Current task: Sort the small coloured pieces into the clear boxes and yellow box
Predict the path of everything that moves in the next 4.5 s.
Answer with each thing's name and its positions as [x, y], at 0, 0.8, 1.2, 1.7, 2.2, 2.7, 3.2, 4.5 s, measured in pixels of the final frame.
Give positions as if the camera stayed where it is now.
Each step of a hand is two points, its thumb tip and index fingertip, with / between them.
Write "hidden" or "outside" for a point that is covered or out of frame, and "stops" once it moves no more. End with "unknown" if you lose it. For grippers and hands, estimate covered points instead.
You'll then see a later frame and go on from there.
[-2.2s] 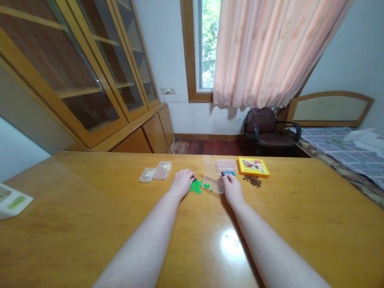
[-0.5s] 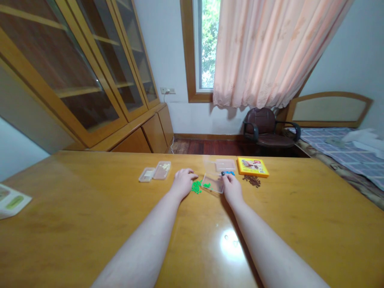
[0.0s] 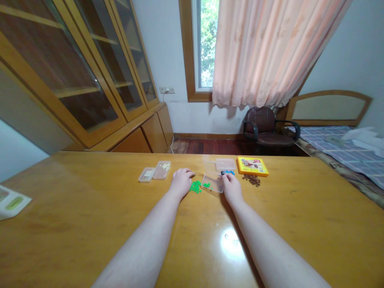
clear plastic box: [212, 184] [212, 184] [212, 185] [214, 181] [218, 179] stops
left hand: [190, 177]/[195, 176] [191, 177]/[191, 178] [193, 172]/[194, 173] [195, 178]/[188, 170] [208, 191]/[210, 179] [206, 183]/[205, 172] [215, 197]/[210, 181] [192, 176]/[195, 174]

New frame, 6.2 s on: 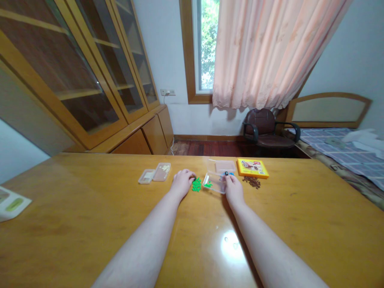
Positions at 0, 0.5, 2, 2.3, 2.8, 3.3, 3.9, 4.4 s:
left hand: [194, 178]/[195, 177] [193, 178]/[193, 179] [202, 178]/[203, 179] [196, 176]/[199, 174] [195, 179]/[200, 176] [191, 178]/[194, 177] [193, 178]/[192, 179] [200, 177]/[204, 172]

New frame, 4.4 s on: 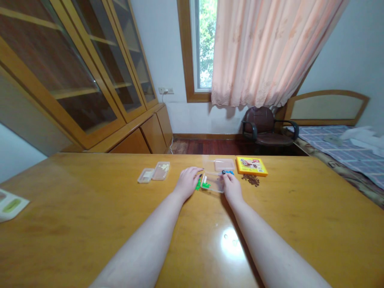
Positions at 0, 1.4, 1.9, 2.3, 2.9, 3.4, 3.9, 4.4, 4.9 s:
left hand: [199, 175]/[203, 171] [192, 178]/[198, 177] [195, 177]/[196, 178] [191, 176]/[195, 175] [192, 177]/[194, 176] [193, 177]/[193, 177] [194, 172]/[196, 172] [193, 176]/[199, 176] [194, 178]/[199, 177]

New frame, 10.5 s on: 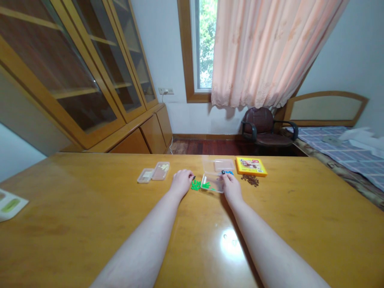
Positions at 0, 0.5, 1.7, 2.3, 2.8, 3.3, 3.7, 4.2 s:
left hand: [193, 176]/[193, 178] [192, 177]/[192, 178] [189, 170]/[191, 169] [191, 178]/[189, 180] [189, 179]/[187, 180] [202, 179]/[203, 179] [189, 173]/[189, 173] [191, 176]/[189, 176]

